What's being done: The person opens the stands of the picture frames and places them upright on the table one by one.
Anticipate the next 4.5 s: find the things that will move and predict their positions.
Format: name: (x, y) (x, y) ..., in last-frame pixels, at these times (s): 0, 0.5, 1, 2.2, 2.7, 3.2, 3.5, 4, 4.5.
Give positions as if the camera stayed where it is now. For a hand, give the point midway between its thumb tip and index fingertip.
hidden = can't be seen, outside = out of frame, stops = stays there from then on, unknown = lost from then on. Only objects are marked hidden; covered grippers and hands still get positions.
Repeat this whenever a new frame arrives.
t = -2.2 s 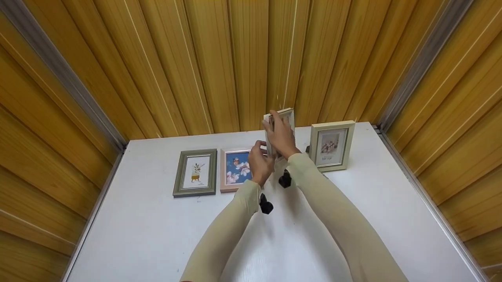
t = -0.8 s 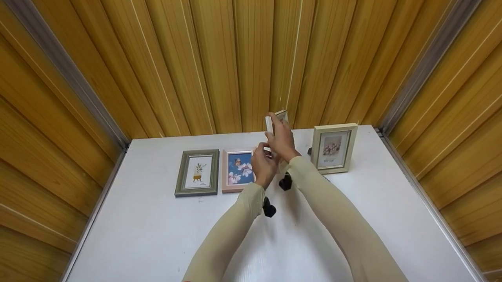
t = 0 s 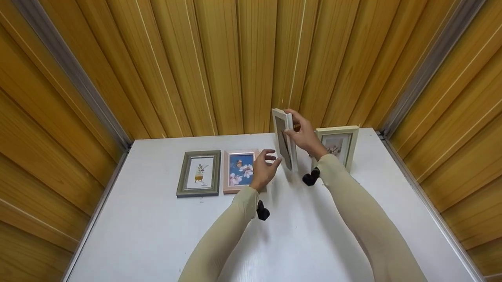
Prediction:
left hand: (283, 158) (285, 157) (290, 158) (275, 153) (276, 150) (285, 144) (289, 150) (289, 156) (288, 157)
right hand: (289, 123) (288, 127) (289, 128) (289, 125) (287, 123) (284, 120) (282, 121) (280, 124) (278, 125)

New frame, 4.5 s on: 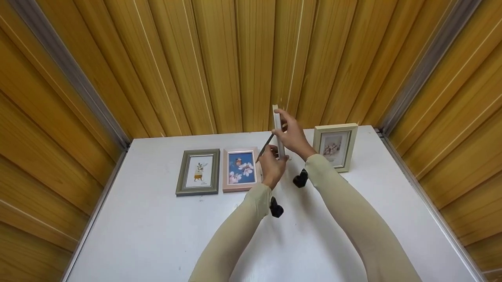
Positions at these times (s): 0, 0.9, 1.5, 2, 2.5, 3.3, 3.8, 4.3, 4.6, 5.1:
white picture frame with cat photo: (278, 133) (275, 134) (276, 139) (280, 140) (282, 142) (286, 148) stops
left hand: (287, 155) (268, 153) (266, 157) (268, 156) (270, 158) (272, 161) (273, 163) (273, 163) (273, 160) (266, 155)
right hand: (278, 123) (297, 127) (298, 136) (303, 137) (304, 141) (306, 148) stops

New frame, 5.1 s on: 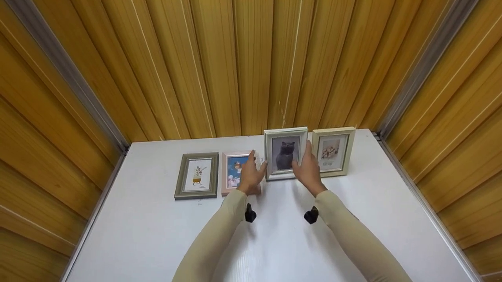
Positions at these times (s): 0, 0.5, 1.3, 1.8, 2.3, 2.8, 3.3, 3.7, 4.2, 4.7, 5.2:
pink picture frame with blossom photo: (240, 172) (240, 172) (240, 172) (240, 172) (240, 172) (240, 172) (240, 172) (240, 172) (239, 169) (236, 157) (234, 153)
left hand: (264, 159) (247, 160) (228, 163) (229, 164) (232, 174) (230, 173) (230, 175) (231, 175) (229, 175) (226, 165) (223, 161)
right hand: (305, 153) (286, 161) (263, 169) (258, 168) (256, 172) (256, 174) (255, 176) (254, 176) (254, 173) (256, 160) (256, 155)

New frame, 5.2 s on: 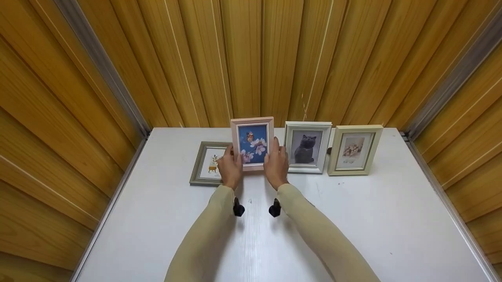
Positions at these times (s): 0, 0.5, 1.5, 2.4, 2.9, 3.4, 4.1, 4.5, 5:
left hand: (241, 151) (242, 154) (247, 157) (249, 157) (249, 154) (252, 153) (251, 152) (254, 153) (255, 148)
right hand: (275, 148) (274, 148) (268, 142) (269, 142) (261, 123) (243, 122) (242, 125) (244, 125) (251, 122)

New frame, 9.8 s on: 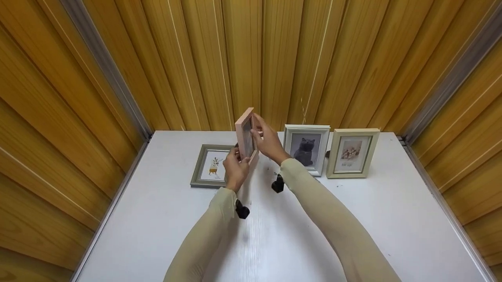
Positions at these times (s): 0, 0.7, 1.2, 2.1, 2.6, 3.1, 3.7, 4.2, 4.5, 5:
pink picture frame with blossom photo: (247, 137) (247, 144) (249, 147) (253, 149) (256, 151) stops
left hand: (249, 156) (237, 157) (238, 158) (240, 155) (244, 155) stops
right hand: (257, 125) (266, 141) (268, 142) (275, 147) (278, 149) (277, 150) stops

